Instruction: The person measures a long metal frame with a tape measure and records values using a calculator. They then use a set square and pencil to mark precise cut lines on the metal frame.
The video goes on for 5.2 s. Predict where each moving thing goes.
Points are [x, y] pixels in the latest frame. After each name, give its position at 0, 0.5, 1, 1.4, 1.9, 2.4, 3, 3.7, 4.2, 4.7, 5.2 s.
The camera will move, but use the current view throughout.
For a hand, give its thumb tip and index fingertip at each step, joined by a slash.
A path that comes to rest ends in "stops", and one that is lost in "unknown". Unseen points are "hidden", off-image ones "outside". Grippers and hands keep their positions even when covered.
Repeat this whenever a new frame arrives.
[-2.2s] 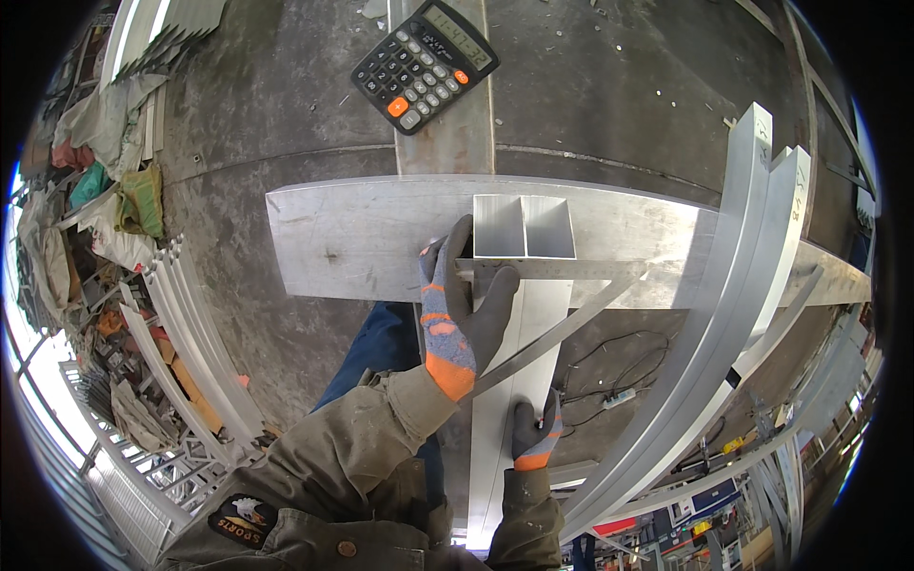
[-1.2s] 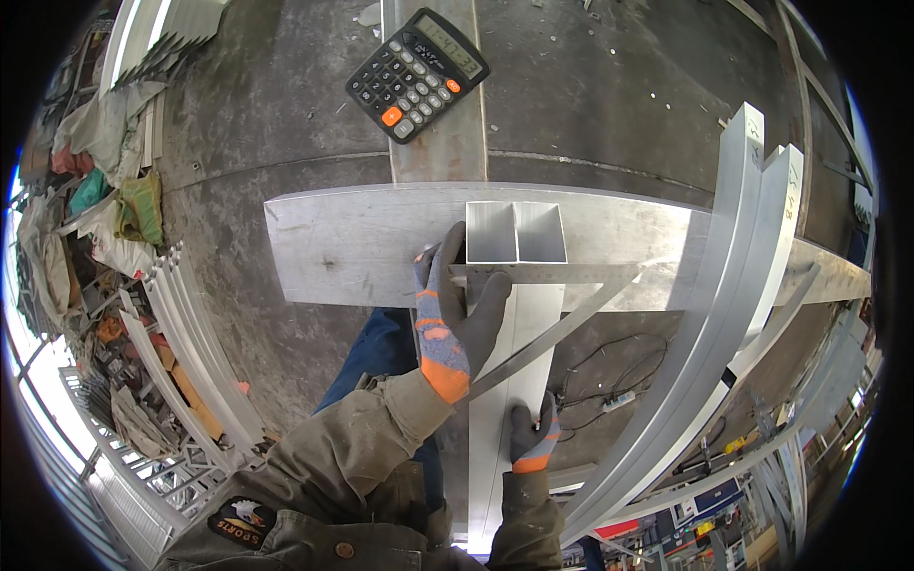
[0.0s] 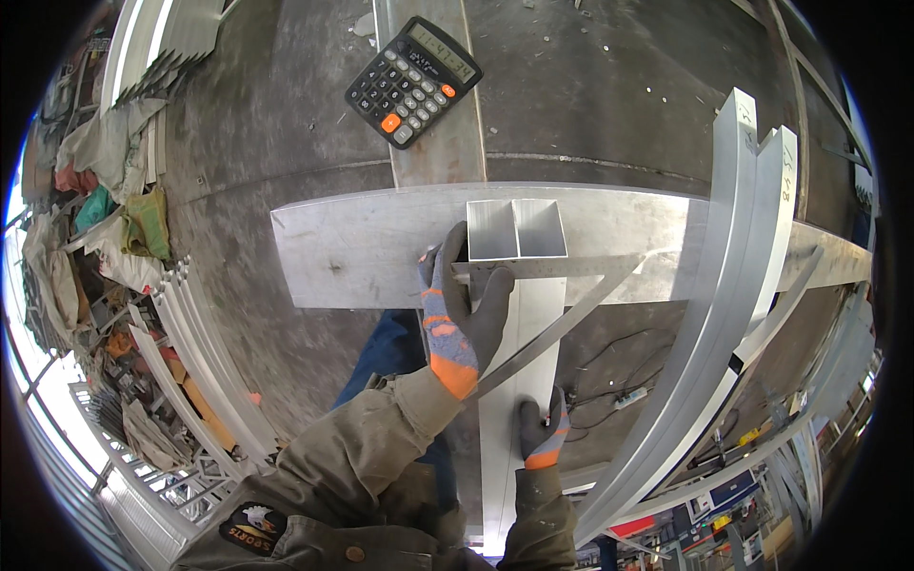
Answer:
metal triangular set square: [560, 328] [550, 330] [538, 314] [414, 331] [454, 208] [551, 232] [567, 238] [565, 238] [564, 239] [570, 247] [571, 249]
wooden pencil: hidden hidden [538, 404] [499, 520] [384, 368] [420, 324] [421, 322] [422, 324] [387, 320] [458, 392] [515, 362]
left hand: [501, 277]/[467, 234] [461, 264]/[455, 225] [450, 298]/[446, 286] [387, 355]/[402, 337] [337, 313]/[366, 314] [420, 232]/[541, 224] [436, 256]/[566, 254] [434, 255]/[561, 260] [434, 257]/[558, 256] stops
right hand: [526, 403]/[538, 382] [518, 395]/[531, 381] [517, 392]/[531, 378] [524, 494]/[520, 451] [387, 328]/[370, 307] [440, 286]/[425, 271] [444, 283]/[429, 268] [444, 287]/[433, 269] [429, 310]/[417, 280] [467, 377]/[475, 375] [517, 353]/[528, 355]

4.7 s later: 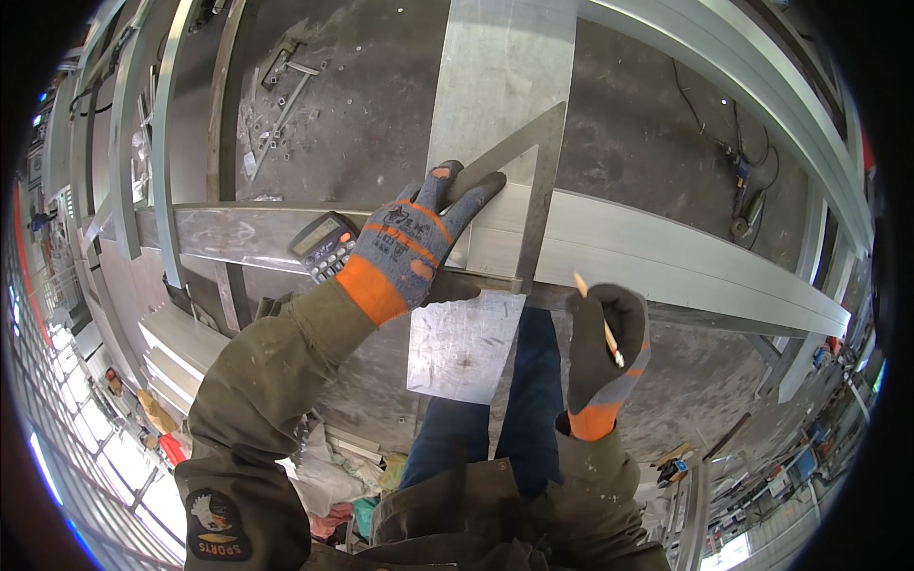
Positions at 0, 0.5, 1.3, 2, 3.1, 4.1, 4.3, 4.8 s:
metal triangular set square: [494, 158] [496, 158] [497, 157] [493, 291] [585, 197] [577, 186] stops
wooden pencil: [598, 320] [584, 256] [574, 241] [603, 334] [681, 199] stops
left hand: [473, 288]/[496, 177] [472, 288]/[494, 176] [471, 289]/[494, 174] [457, 417]/[448, 286] [516, 264]/[537, 260] [503, 266]/[524, 258] stops
right hand: [589, 304]/[590, 295] [575, 250]/[583, 238] [567, 239]/[571, 233] [592, 356]/[580, 330] [662, 205]/[655, 198] [665, 216]/[656, 205] stops

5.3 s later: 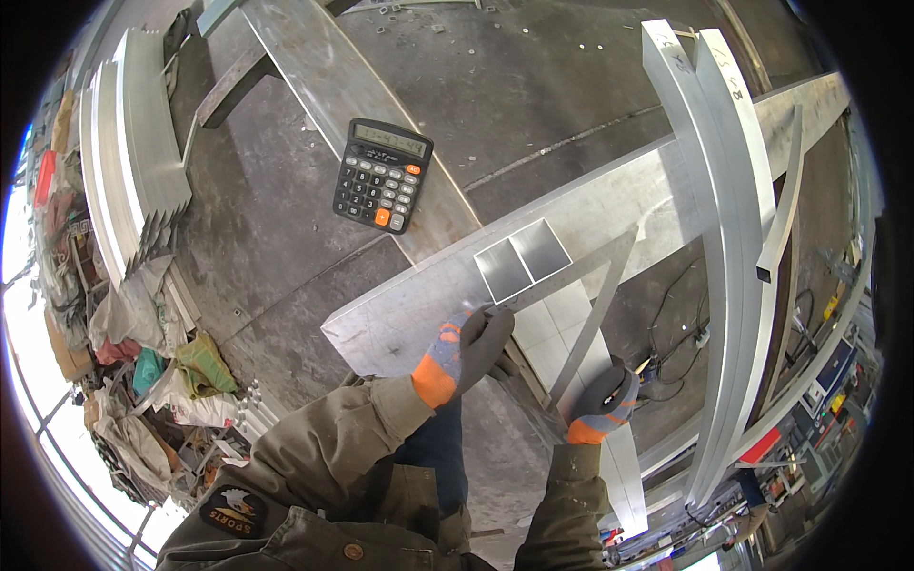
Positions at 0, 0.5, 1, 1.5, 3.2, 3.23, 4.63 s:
metal triangular set square: [597, 315] [599, 313] [600, 313] [601, 312] [580, 304] [580, 303] [584, 286]
wooden pencil: [631, 377] [633, 377] [632, 376] [634, 374] [617, 365] [617, 365] [504, 387]
left hand: [506, 317]/[512, 319] [506, 317]/[513, 325] [508, 320]/[513, 328] [509, 322]/[512, 328] [501, 296]/[493, 310] [499, 294]/[493, 310] [470, 341]/[554, 319]
right hand: [610, 374]/[611, 363] [609, 375]/[612, 365] [609, 375]/[612, 364] [609, 375]/[611, 363] [599, 366]/[607, 353] [600, 366]/[607, 353] [511, 362]/[490, 365]

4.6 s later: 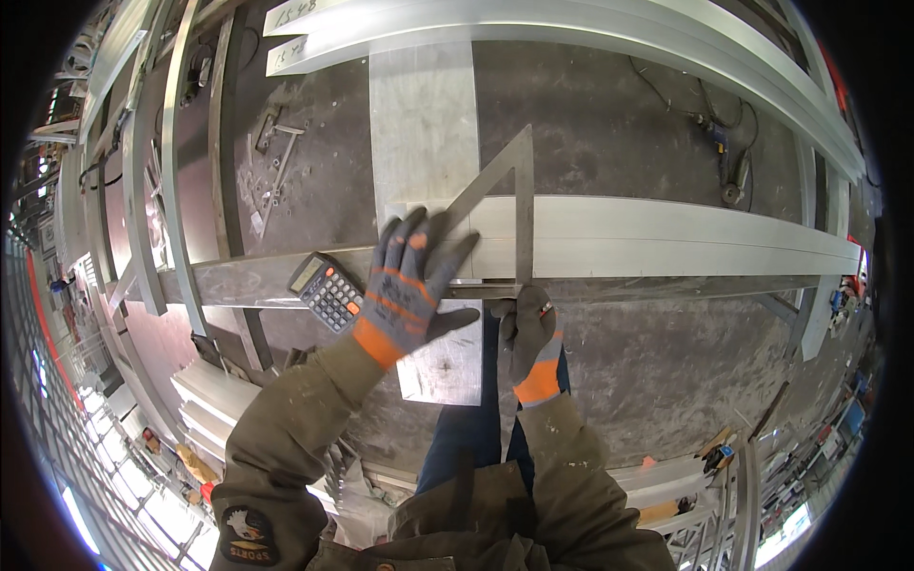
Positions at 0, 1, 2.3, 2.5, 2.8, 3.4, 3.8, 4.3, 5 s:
metal triangular set square: [480, 186] [484, 176] [489, 173] [489, 173] [496, 174] [536, 172] stops
wooden pencil: [546, 308] [549, 305] [561, 238] [553, 331] [570, 361] [624, 314] [628, 291] [614, 233] [602, 322]
left hand: [465, 313]/[470, 237] [461, 295]/[460, 199] [471, 293]/[463, 199] [470, 295]/[462, 198] [478, 290]/[471, 197] [516, 294]/[511, 197] stops
right hand: [526, 288]/[515, 307] [530, 283]/[521, 302] [550, 240]/[555, 227] [545, 327]/[551, 309] [562, 360]/[564, 345] [622, 310]/[618, 294] [621, 285]/[621, 269] [605, 231]/[610, 218] [592, 318]/[598, 303]

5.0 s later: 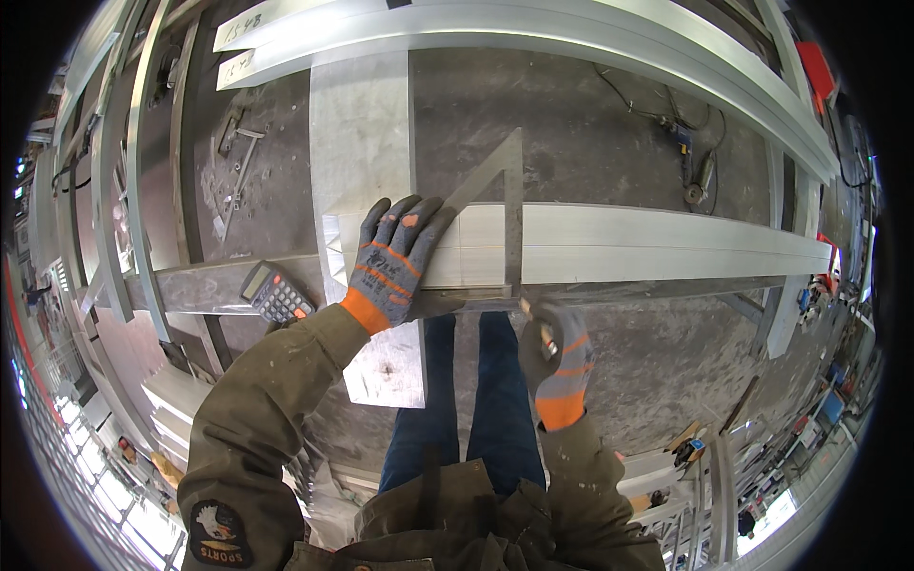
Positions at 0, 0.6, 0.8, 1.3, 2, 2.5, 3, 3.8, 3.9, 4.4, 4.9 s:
metal triangular set square: [474, 183] [510, 181] [518, 179] [518, 179] [521, 182] [522, 183] [524, 183] [523, 184] [521, 184] [524, 181] [568, 185]
wooden pencil: [540, 327] [599, 336] [611, 320] [610, 293] [606, 263] [612, 246] [599, 247] [590, 280] [587, 293] [603, 345] [650, 328]
left hand: [457, 301]/[447, 209] [487, 297]/[491, 207] [497, 298]/[498, 209] [495, 300]/[498, 208] [497, 300]/[500, 210] [501, 297]/[502, 212] [502, 300]/[501, 214] [499, 300]/[499, 215] [497, 298]/[497, 214] [501, 301]/[503, 212] [534, 286]/[551, 216]
right hand: [531, 324]/[536, 309] [593, 331]/[594, 316] [605, 316]/[605, 302] [605, 290]/[606, 272] [603, 260]/[602, 241] [609, 242]/[606, 226] [591, 242]/[592, 226] [581, 274]/[587, 255] [579, 290]/[586, 272] [594, 338]/[594, 328] [654, 316]/[640, 309]

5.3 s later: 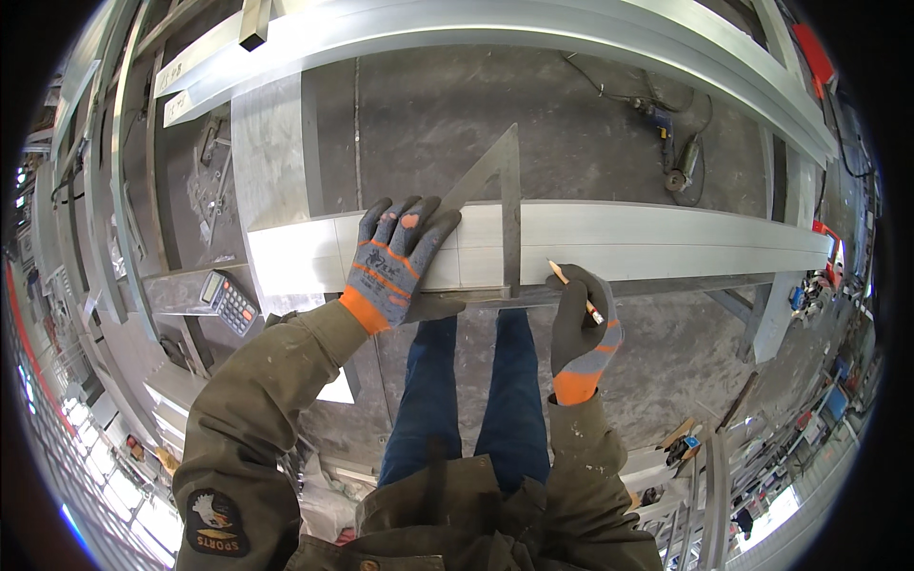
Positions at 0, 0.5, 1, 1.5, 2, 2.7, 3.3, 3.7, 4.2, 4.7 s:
metal triangular set square: [474, 177] [474, 179] [477, 180] [475, 180] [489, 178] [519, 175] [519, 177] [522, 179] [523, 178] [551, 175]
wooden pencil: [576, 291] [563, 277] [547, 243] [541, 301] [571, 354] [597, 337] [599, 250] [592, 242] [585, 317] [626, 344]
left hand: [456, 303]/[451, 214] [459, 307]/[452, 216] [458, 304]/[452, 217] [459, 301]/[454, 215] [474, 300]/[471, 215] [505, 299]/[502, 209] [498, 300]/[500, 212] [504, 302]/[501, 213] [502, 295]/[500, 212] [534, 298]/[531, 211]
right hand: [571, 283]/[571, 268] [559, 273]/[560, 254] [537, 242]/[542, 224] [534, 300]/[539, 281] [567, 347]/[567, 335] [591, 333]/[593, 318] [597, 247]/[597, 230] [588, 234]/[589, 220] [575, 314]/[582, 299] [622, 337]/[622, 325]

